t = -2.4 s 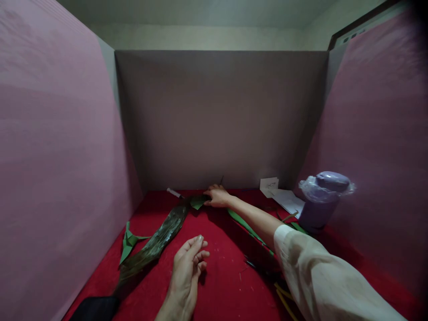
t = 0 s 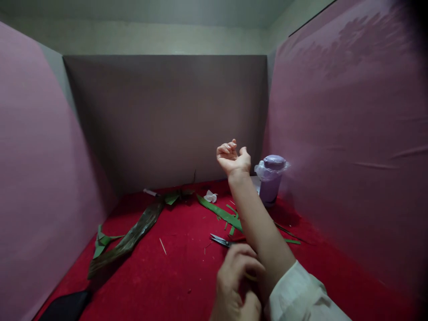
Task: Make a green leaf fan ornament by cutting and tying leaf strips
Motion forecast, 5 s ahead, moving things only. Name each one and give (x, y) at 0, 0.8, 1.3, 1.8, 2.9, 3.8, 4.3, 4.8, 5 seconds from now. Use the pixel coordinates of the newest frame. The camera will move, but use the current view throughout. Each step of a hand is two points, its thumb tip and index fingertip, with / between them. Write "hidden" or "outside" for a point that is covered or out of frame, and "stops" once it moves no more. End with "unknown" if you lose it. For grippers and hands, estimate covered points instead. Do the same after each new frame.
green leaf fan ornament with brown stem: (176, 197) (177, 203) (178, 207) (200, 262) (213, 244) (209, 247) (209, 250) (205, 250) (203, 251)
right hand: (245, 149)/(239, 142) (224, 220)/(218, 237) (221, 239)/(219, 249) (220, 263)/(220, 246) (223, 256)/(225, 251) (226, 257)/(224, 259) (226, 260)/(228, 271) (223, 264)/(218, 262) (222, 264)/(218, 267)

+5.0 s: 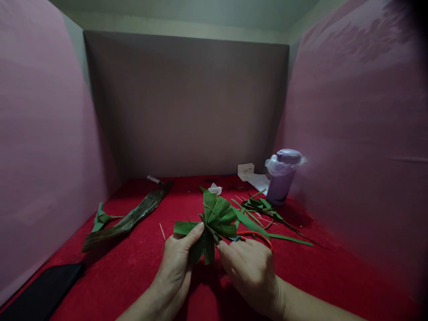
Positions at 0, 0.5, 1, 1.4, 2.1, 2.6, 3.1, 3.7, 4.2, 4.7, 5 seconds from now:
green leaf fan ornament with brown stem: (209, 227) (207, 228) (209, 227) (210, 228) (201, 221) (202, 224) (202, 225) (203, 226) (209, 229) (213, 232) (212, 236)
left hand: (205, 224)/(205, 224) (205, 226)/(205, 225) (205, 225)/(204, 217) (205, 224)/(201, 217) (198, 219)/(194, 212) (199, 222)/(197, 215) (199, 224)/(197, 216) (200, 223)/(195, 217) (207, 229)/(201, 219) (212, 231)/(204, 221) (210, 233)/(205, 222)
right hand: (226, 250)/(221, 254) (223, 251)/(223, 259) (227, 249)/(224, 255) (226, 251)/(220, 248) (228, 244)/(220, 238) (217, 242)/(220, 255) (216, 242)/(219, 259) (214, 245)/(219, 262) (216, 215)/(220, 201) (219, 215)/(221, 218) (220, 216)/(224, 221)

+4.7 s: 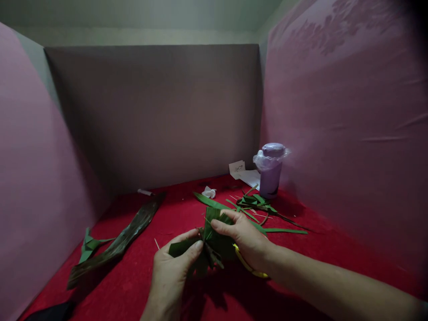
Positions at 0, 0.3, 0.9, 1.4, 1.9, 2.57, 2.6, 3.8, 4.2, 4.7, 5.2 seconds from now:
green leaf fan ornament with brown stem: (208, 242) (207, 245) (207, 244) (209, 243) (210, 244) (211, 250) (211, 250) (205, 243) stops
left hand: (205, 241)/(198, 231) (204, 243)/(200, 232) (207, 247)/(207, 235) (207, 247)/(205, 234) (210, 248)/(204, 237) (213, 252)/(204, 240) (213, 252)/(203, 240) (205, 244)/(201, 238) (208, 244)/(201, 241) (209, 246)/(203, 244) (209, 247)/(203, 245)
right hand: (211, 223)/(215, 225) (212, 224)/(218, 228) (213, 222)/(220, 228) (213, 222)/(217, 226) (214, 224)/(218, 227) (214, 230)/(216, 234) (214, 230)/(215, 235) (211, 258)/(210, 240) (214, 253)/(210, 245) (215, 253)/(210, 249) (214, 255)/(207, 251)

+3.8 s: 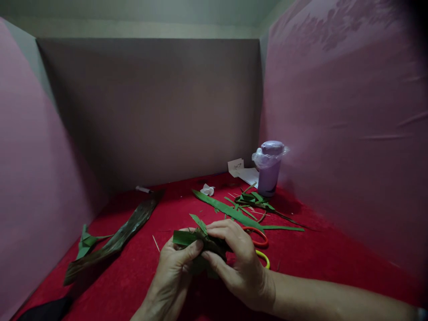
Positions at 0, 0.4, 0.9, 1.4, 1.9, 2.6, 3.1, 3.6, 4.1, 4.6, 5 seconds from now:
green leaf fan ornament with brown stem: (202, 241) (200, 240) (200, 242) (199, 242) (200, 239) (199, 233) (202, 233) (198, 230) (191, 224) (193, 240) (192, 237)
left hand: (202, 241)/(198, 235) (205, 241)/(198, 238) (206, 244)/(200, 241) (206, 244)/(200, 242) (202, 239)/(197, 235) (189, 228)/(189, 226) (193, 229)/(192, 227) (191, 229)/(189, 226) (183, 226)/(181, 223) (183, 231)/(187, 224) (209, 257)/(214, 252)
right hand: (208, 255)/(207, 238) (211, 250)/(207, 242) (212, 251)/(207, 247) (211, 252)/(204, 249) (210, 252)/(206, 237) (215, 232)/(212, 227) (217, 231)/(213, 221) (218, 225)/(213, 223) (205, 250)/(212, 252) (208, 266)/(213, 260) (236, 292)/(230, 291)

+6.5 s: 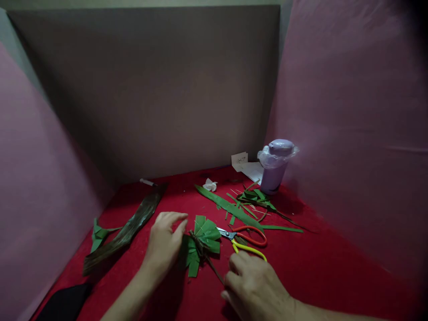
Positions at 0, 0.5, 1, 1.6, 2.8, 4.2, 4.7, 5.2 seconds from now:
left hand: (187, 222)/(190, 218) (197, 226)/(195, 229) (192, 226)/(189, 229) (195, 228)/(191, 232) (199, 223)/(193, 225) (191, 220)/(186, 225) stops
right hand: (225, 286)/(231, 286) (199, 248)/(201, 248) (200, 250)/(199, 252) (200, 251)/(198, 252) (199, 250)/(198, 252) (212, 227)/(213, 226) (209, 246)/(211, 223) (207, 248)/(208, 223)

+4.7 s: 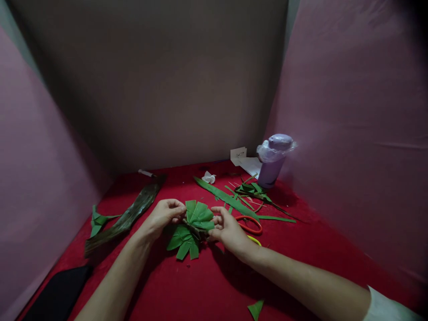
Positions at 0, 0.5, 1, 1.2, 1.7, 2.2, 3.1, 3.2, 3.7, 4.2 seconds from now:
left hand: (189, 207)/(184, 212) (190, 208)/(185, 212) (190, 208)/(185, 212) (188, 207)/(183, 211) (192, 209)/(188, 212) (193, 209)/(189, 212) (195, 211)/(192, 214) (196, 211)/(192, 215) (196, 211)/(193, 215) (191, 206)/(192, 209)
right hand: (208, 233)/(210, 212) (205, 235)/(207, 212) (209, 231)/(209, 211) (205, 220)/(210, 212) (201, 232)/(208, 216) (201, 229)/(208, 214) (194, 213)/(198, 207) (195, 212)/(199, 207) (195, 212)/(200, 208) (199, 204)/(203, 204)

